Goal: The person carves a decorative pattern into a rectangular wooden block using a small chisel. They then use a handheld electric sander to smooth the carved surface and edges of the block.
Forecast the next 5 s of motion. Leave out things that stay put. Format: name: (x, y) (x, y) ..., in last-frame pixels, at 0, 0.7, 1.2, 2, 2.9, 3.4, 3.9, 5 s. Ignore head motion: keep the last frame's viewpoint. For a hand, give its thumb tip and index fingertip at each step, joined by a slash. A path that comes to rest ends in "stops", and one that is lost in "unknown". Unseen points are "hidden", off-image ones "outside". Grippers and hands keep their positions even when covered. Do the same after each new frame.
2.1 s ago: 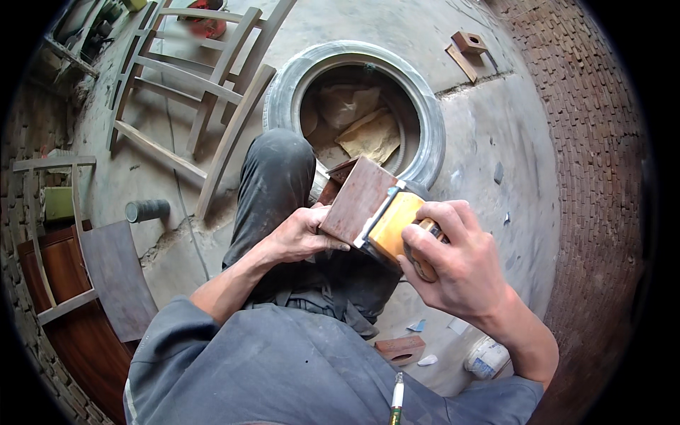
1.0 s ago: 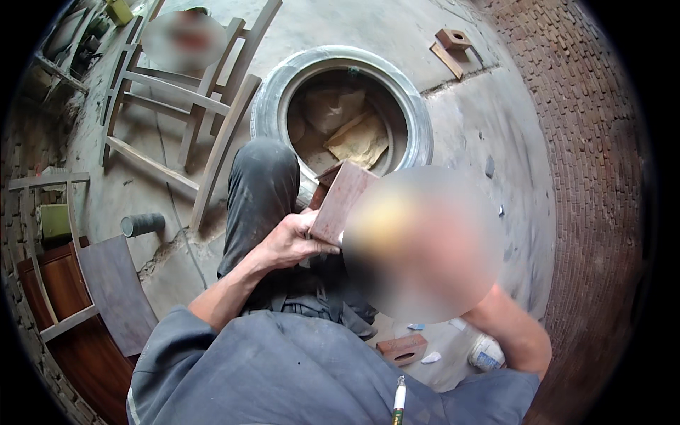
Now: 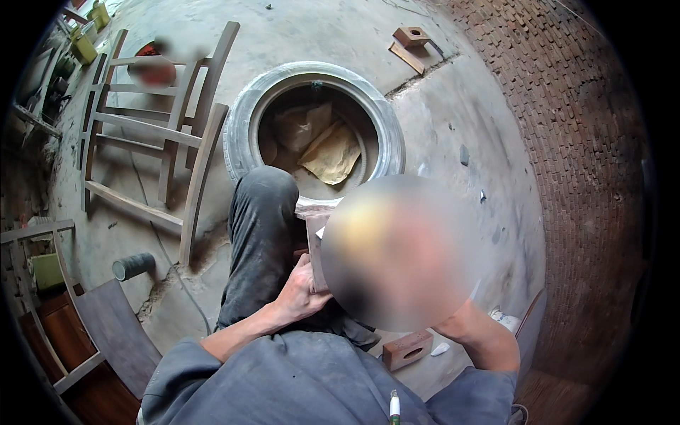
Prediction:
yellow electric palm sander: (363, 232) (375, 230) (376, 241) (377, 242) (374, 234) (375, 237) (377, 240) (394, 250)
left hand: (342, 292)/(345, 277) (341, 289)/(346, 280) (339, 290)/(340, 282) (337, 292)/(341, 283) (335, 291)/(340, 282) (333, 292)/(335, 284) (333, 293)/(336, 286) (301, 250)/(305, 267)
right hand: (376, 263)/(387, 231) (383, 254)/(396, 225) (382, 272)/(394, 244) (382, 276)/(390, 252) (387, 253)/(399, 226) (387, 258)/(401, 231) (386, 263)/(401, 240) (406, 256)/(416, 229)

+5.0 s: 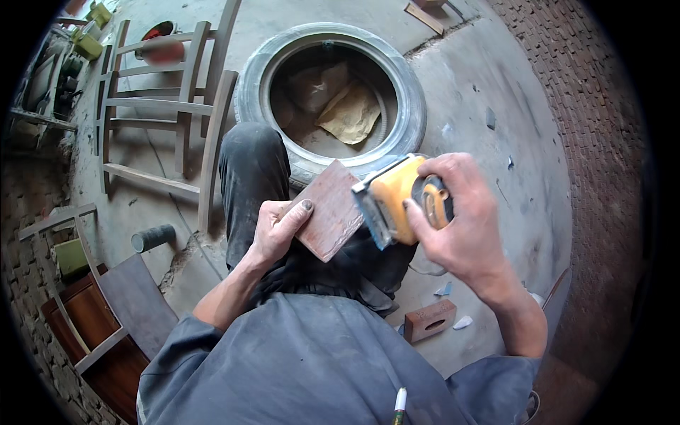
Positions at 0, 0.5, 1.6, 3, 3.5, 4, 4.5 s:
yellow electric palm sander: (402, 198) (391, 215) (398, 192) (423, 176) (385, 199) (392, 196) (363, 232)
right hand: (417, 205)/(425, 173) (407, 228)/(413, 199) (413, 208)/(419, 181) (435, 188)/(444, 159) (405, 201)/(409, 171) (404, 210)/(407, 181) (379, 251)/(379, 224)

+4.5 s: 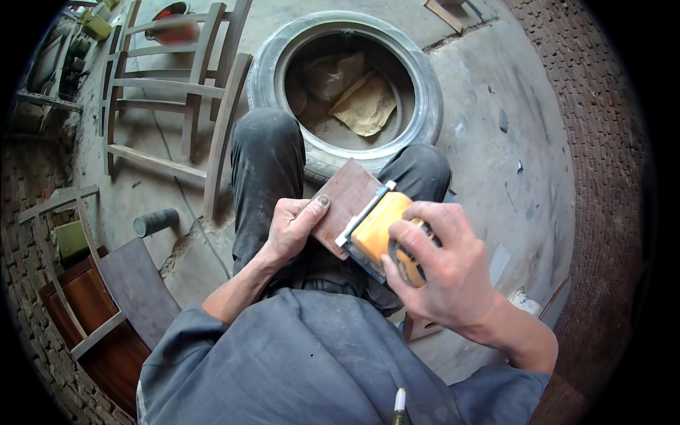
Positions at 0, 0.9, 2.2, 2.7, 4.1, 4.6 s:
reddish-brown carved wooden box: (346, 205) (346, 206) (316, 192) (288, 184) (333, 211) hidden
yellow electric palm sander: (385, 234) (383, 235) (378, 243) (434, 224) (392, 258) (355, 223)
left hand: (322, 199)/(333, 220) (325, 202)/(334, 223) (280, 194)/(300, 206) (300, 216)/(303, 190) (340, 271)/(347, 251) unknown
right hand: (398, 253)/(402, 226) (395, 261)/(394, 235) (397, 272)/(401, 243) (447, 241)/(478, 210) (394, 292)/(403, 263) (364, 270)/(363, 235)

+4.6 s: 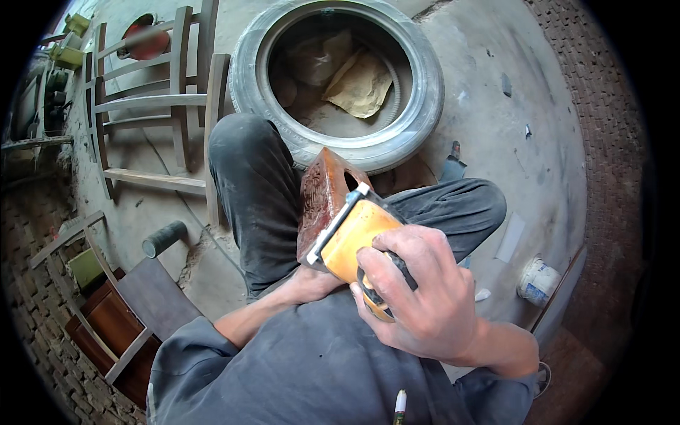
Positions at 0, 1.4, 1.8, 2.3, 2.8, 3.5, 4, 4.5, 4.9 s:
reddish-brown carved wooden box: hidden (343, 205) (338, 201) (338, 197) (340, 196) (333, 191) (335, 181) (349, 174) (362, 168)
yellow electric palm sander: (359, 242) (396, 244) (388, 235) (388, 224) (396, 222) (386, 205) (432, 247) (431, 138) (436, 131)
right hand: (373, 287)/(369, 259) (403, 281)/(402, 254) (400, 273)/(396, 241) (403, 263)/(400, 227) (412, 257)/(410, 216) (407, 240)/(404, 194) (454, 267)/(460, 235) (454, 144)/(456, 101) (454, 135)/(458, 98)

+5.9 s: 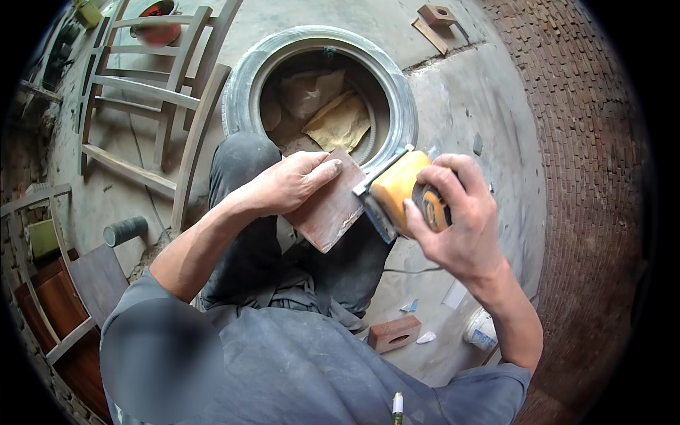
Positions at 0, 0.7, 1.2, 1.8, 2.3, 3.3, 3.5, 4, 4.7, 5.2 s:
yellow electric palm sander: (402, 192) (410, 196) (387, 219) (389, 211) (376, 219) (371, 231) (407, 195) (403, 200) (404, 202) (394, 205)
right hand: (418, 205)/(426, 179) (423, 211)/(430, 186) (409, 227)/(413, 199) (404, 229)/(407, 202) (394, 239)/(393, 211) (388, 251)/(389, 228) (420, 217)/(425, 193) (417, 207)/(424, 183) (418, 212)/(424, 189) (406, 230)/(409, 205)

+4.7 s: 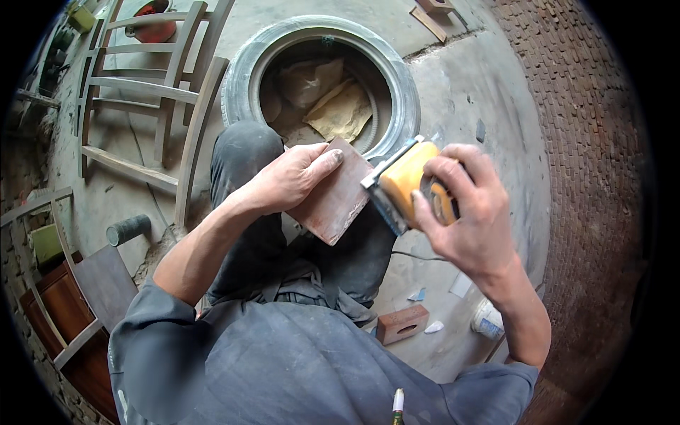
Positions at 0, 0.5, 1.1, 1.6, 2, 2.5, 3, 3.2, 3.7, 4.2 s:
yellow electric palm sander: (410, 184) (401, 187) (390, 190) (391, 197) (393, 200) (396, 193) (376, 217) (383, 209) (362, 233) (334, 238)
left hand: (338, 155)/(340, 168) (340, 155)/(342, 170) (339, 155)/(343, 171) (339, 156)/(341, 172) (341, 156)/(342, 171) (339, 155)/(342, 170) (341, 160)/(346, 172) (342, 160)/(346, 172) (342, 160)/(346, 172) (342, 158)/(351, 181)
right hand: (425, 194)/(431, 169) (414, 213)/(416, 186) (406, 212)/(409, 187) (409, 218)/(412, 194) (409, 219)/(412, 196) (411, 217)/(415, 194) (397, 245)/(397, 223) (395, 237)/(400, 215) (383, 256)/(381, 237) (357, 272)/(346, 260)

